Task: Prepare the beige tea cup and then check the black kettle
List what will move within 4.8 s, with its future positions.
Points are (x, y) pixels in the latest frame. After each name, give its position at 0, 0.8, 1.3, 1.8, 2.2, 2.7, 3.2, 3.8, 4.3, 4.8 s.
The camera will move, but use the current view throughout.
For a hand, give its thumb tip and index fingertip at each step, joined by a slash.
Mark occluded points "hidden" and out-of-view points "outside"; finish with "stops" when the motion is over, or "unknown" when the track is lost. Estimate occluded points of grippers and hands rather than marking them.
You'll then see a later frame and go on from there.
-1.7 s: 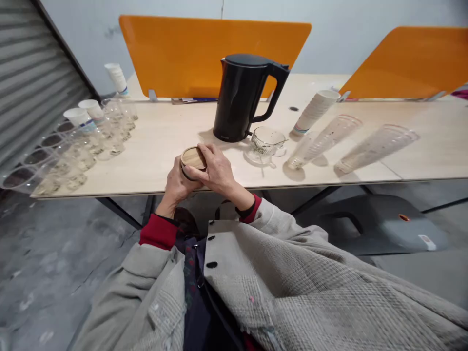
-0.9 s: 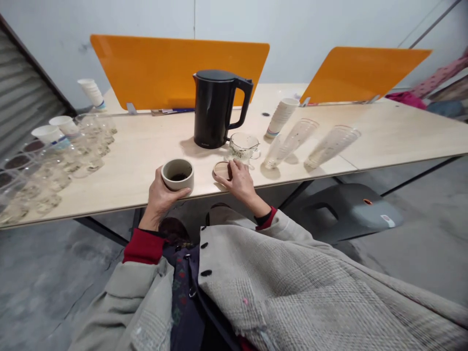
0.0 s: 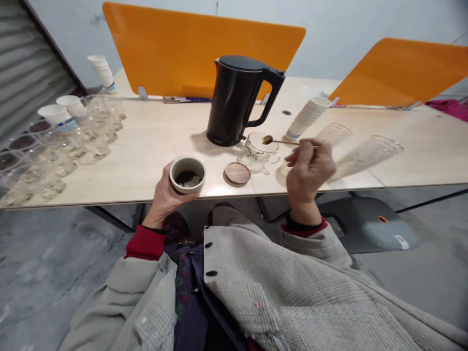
long gold spoon: (289, 142) (199, 177) (199, 183) (207, 164) (198, 180) (206, 170) (203, 175) (199, 184) (203, 175) (204, 168)
right hand: (309, 141)/(298, 144) (209, 175)/(201, 180) (205, 177)/(200, 184) (229, 149)/(226, 157) (201, 172)/(201, 182) (226, 151)/(224, 163) (211, 165)/(209, 175) (205, 173)/(204, 183) (221, 155)/(219, 166) (224, 152)/(223, 161)

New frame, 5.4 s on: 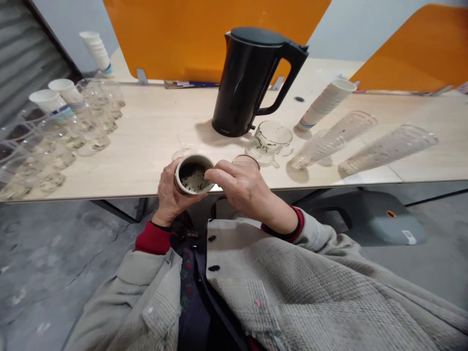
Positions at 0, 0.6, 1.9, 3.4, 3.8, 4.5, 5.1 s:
beige ceramic tea cup: (195, 176) (192, 170) (190, 170) (191, 171) (191, 174) (184, 182) (182, 182)
round wooden lid: (246, 161) (246, 161) (246, 161) (246, 161) (240, 169) (183, 170) (181, 172)
long gold spoon: (205, 182) (214, 161) (210, 123) (292, 139) (281, 142) stops
left hand: (206, 191)/(181, 159) (204, 187)/(178, 157) (203, 185)/(177, 157) (201, 181)/(176, 155) stops
right hand: (218, 174)/(208, 182) (232, 139)/(230, 151) (220, 110)/(216, 122) (299, 140)/(303, 134) (229, 168)/(237, 154) (175, 176)/(178, 151) (174, 179)/(181, 149)

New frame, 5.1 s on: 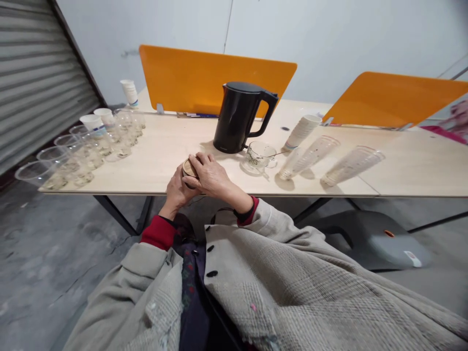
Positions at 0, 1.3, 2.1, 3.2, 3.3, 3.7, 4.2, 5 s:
beige ceramic tea cup: (189, 178) (184, 138) (195, 136) stops
round wooden lid: (190, 168) (185, 128) (195, 128) stops
black electric kettle: (237, 118) (237, 118) (237, 118) hidden hidden (237, 140) (244, 150) (238, 151)
left hand: (201, 187)/(187, 162) (192, 144)/(179, 131) (176, 140)/(169, 131) (184, 159)/(179, 152) (184, 158)/(179, 151) (206, 168)/(201, 155) (240, 174)/(229, 159) (243, 166)/(234, 160)
right hand: (182, 178)/(189, 156) (217, 174)/(217, 170) (252, 141)/(253, 134) unknown

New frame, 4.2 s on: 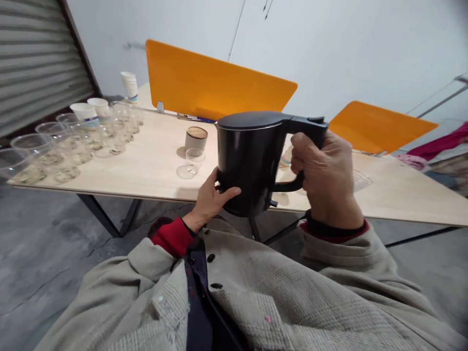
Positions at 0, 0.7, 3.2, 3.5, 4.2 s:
black electric kettle: (249, 163) (243, 163) (239, 161) (239, 161) (242, 149)
left hand: (243, 187)/(231, 170) (246, 180)/(235, 171) (238, 173)/(232, 173) (238, 173)/(232, 173) (232, 181)/(219, 165)
right hand: (285, 134)/(301, 146) (254, 118)/(266, 122) (236, 115)/(250, 118) (239, 116)/(250, 121) (271, 117)/(281, 127)

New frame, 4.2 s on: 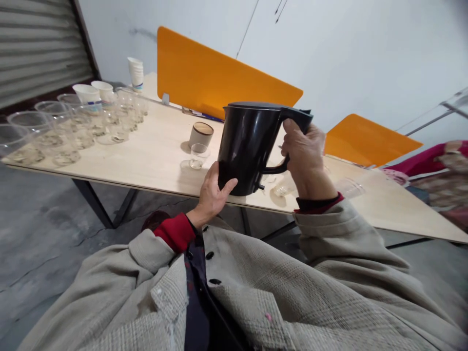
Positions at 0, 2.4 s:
black electric kettle: (246, 148) (242, 126)

